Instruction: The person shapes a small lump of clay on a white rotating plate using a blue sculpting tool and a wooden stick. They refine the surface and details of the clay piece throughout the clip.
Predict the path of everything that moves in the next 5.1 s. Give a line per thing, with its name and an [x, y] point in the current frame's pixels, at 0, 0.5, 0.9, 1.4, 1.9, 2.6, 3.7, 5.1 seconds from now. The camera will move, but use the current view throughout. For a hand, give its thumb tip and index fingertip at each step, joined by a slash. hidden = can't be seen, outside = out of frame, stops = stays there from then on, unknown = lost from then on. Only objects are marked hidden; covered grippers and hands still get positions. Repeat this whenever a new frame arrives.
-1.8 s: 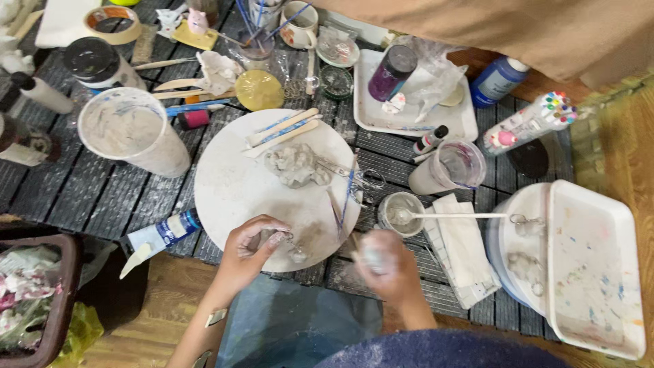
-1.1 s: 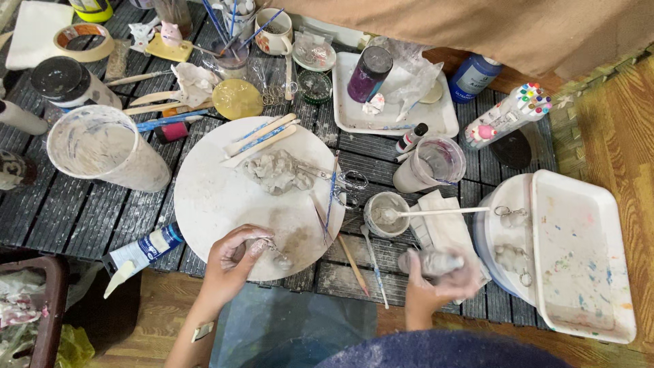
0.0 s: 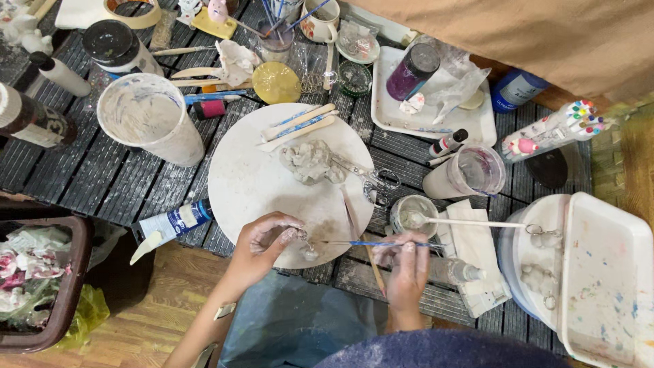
thin blue paintbrush: [380, 243] [370, 245] [371, 239] [371, 235] [367, 238] [409, 244] [326, 204] [358, 265]
small clay figure with key ring: [308, 248] [308, 249] [310, 249] [308, 248] [306, 250] [306, 251] [292, 254] [302, 246]
left hand: [293, 235]/[300, 227] [292, 234]/[298, 227] [292, 234]/[298, 228] [292, 234]/[298, 227] [292, 236]/[298, 228] [294, 238]/[300, 228] [294, 271]/[289, 238] [296, 247]/[298, 235]
right hand: [411, 243]/[400, 241] [396, 240]/[386, 243] [398, 234]/[387, 236] [397, 229]/[386, 232] [385, 232]/[377, 235] [431, 249]/[423, 246] [313, 248]/[323, 235] [384, 285]/[377, 283]

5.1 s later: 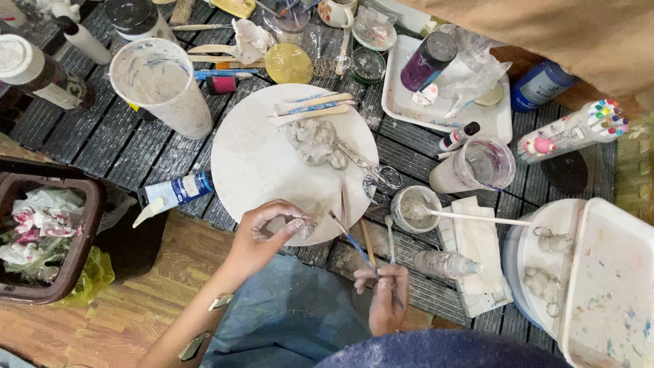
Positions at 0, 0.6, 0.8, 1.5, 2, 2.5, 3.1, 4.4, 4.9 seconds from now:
thin blue paintbrush: [360, 251] [345, 260] [346, 261] [356, 261] [356, 262] [380, 259] [367, 231] [371, 226] [353, 233]
left hand: [298, 227]/[300, 216] [292, 214]/[296, 206] [291, 214]/[293, 205] [290, 215]/[293, 207] [291, 214]/[294, 208] [290, 213]/[291, 206] [289, 215]/[290, 206] [287, 215]/[289, 206] [313, 225]/[322, 218]
right hand: [386, 275]/[379, 272] [368, 270]/[364, 268] [367, 270]/[363, 268] [379, 268]/[375, 267] [379, 271]/[374, 270] [397, 258]/[393, 265] [388, 226]/[378, 227] [395, 219]/[382, 222] [374, 226]/[363, 229]

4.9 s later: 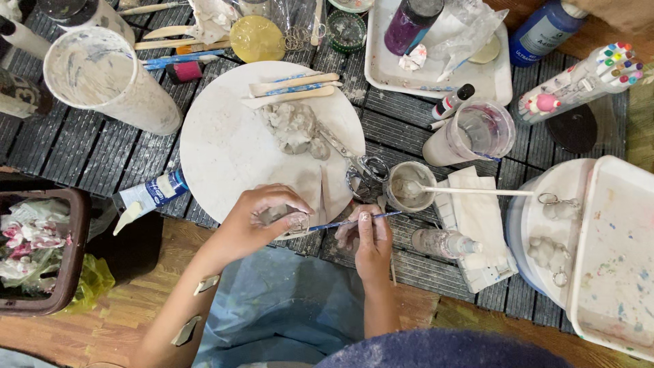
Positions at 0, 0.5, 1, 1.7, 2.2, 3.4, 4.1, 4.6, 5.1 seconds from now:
thin blue paintbrush: [343, 223] [340, 224] [348, 222] [348, 235] [358, 239] [339, 216] [285, 211] [255, 196] [255, 196]
small clay figure with key ring: [278, 217] [277, 222] [283, 220] [279, 223] [280, 222] [269, 225] [254, 224] [255, 222] [245, 221]
left hand: [295, 221]/[305, 213] [291, 211]/[297, 203] [292, 214]/[298, 205] [289, 213]/[293, 203] [285, 211]/[291, 201] [282, 237]/[286, 222] [242, 242]/[251, 218] [232, 224]/[232, 204] [242, 228]/[249, 207]
right hand: [366, 214]/[354, 218] [364, 215]/[353, 219] [375, 214]/[360, 219] [374, 228]/[359, 233] [389, 238]/[374, 238] [346, 241]/[346, 231] [299, 241]/[295, 226] [277, 248]/[285, 224] [263, 240]/[263, 232]

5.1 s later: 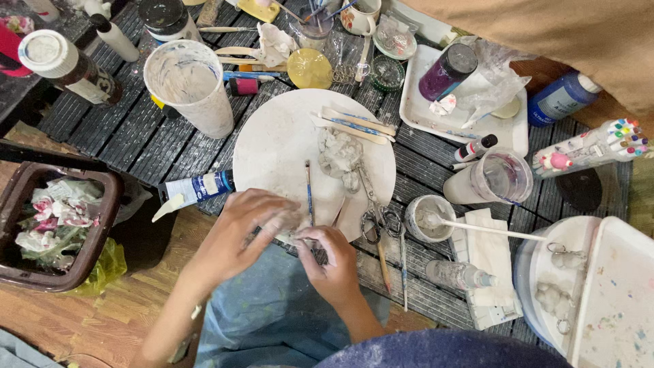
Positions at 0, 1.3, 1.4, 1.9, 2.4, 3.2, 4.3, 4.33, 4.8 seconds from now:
small clay figure with key ring: [287, 222] [320, 247] [325, 249] [335, 258] [356, 271] [480, 343] [545, 266] [546, 266] [563, 273]
left hand: [284, 227]/[292, 210] [307, 259]/[313, 230] [310, 261]/[319, 233] [320, 268]/[330, 238] [336, 276]/[346, 248] [433, 324]/[463, 298] [457, 288]/[489, 269] [457, 288]/[488, 269] [458, 289]/[482, 267]
right hand: [296, 243]/[299, 235] [352, 257]/[355, 248] [356, 256]/[354, 241] [354, 259]/[342, 248] [351, 280]/[355, 260] [475, 346]/[461, 338] [527, 269]/[546, 259] [527, 269]/[546, 259] [546, 286]/[559, 262]

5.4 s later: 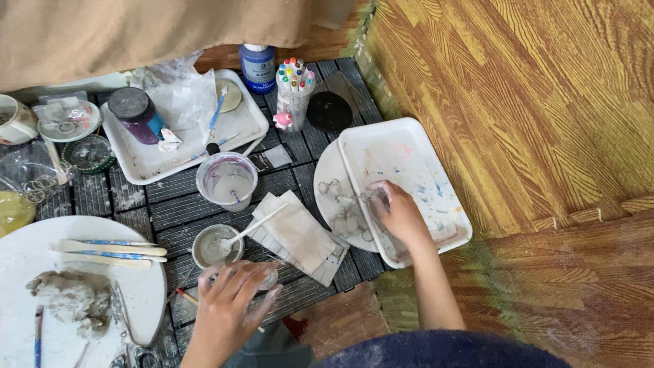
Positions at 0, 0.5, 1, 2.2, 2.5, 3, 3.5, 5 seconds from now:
thin blue paintbrush: [38, 339] [38, 339] [38, 339] [38, 339] [38, 339] [36, 359] outside hidden
paint-stained empty white tray: [406, 190] [408, 192] [392, 187] stops
metal scissors: [127, 335] [127, 335] [127, 335] [127, 335] [127, 335] [127, 335] [127, 335] [173, 304]
slim brown pointed sculpting tool: [82, 356] [82, 356] [82, 356] [82, 356] [82, 356] [82, 356] [82, 356] [112, 343]
large grey clay lump: [73, 300] [73, 300] [73, 300] [73, 300] [68, 288] [62, 274] [86, 268] [78, 285]
left hand: [273, 294]/[268, 266] [265, 300]/[261, 269] [264, 300]/[258, 269] [51, 356]/[42, 344] [119, 345]/[70, 315] [103, 328]/[61, 315] [37, 342]/outside [120, 357]/[101, 337]
right hand: [375, 200]/[372, 187] [333, 197]/[333, 175] [329, 181]/[342, 156] [217, 269]/[212, 262] [97, 293]/[82, 248] [85, 274]/[78, 242] [101, 272]/[97, 245] [197, 303]/[192, 274]

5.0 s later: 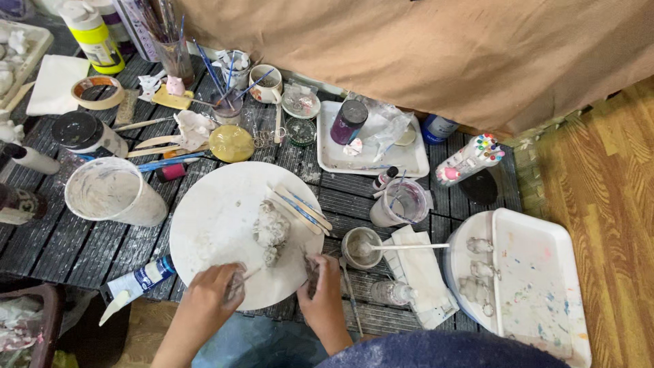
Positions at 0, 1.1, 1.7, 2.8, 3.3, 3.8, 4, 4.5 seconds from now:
red-tipped wooden stick: hidden hidden [346, 263] [335, 284] [315, 272] stops
slim brown pointed sculpting tool: [246, 277] hidden [309, 295] stops
left hand: [241, 291]/[238, 268] [313, 306]/[320, 286] [276, 272]/[275, 266] [315, 270]/[317, 253] [286, 264]/[282, 250] [287, 264]/[286, 249] [292, 268]/[289, 244] [289, 266]/[286, 249]
right hand: [304, 282]/[315, 257] [337, 308]/[339, 278] [336, 284]/[342, 273] [338, 294]/[341, 284] [322, 281]/[323, 270] stops

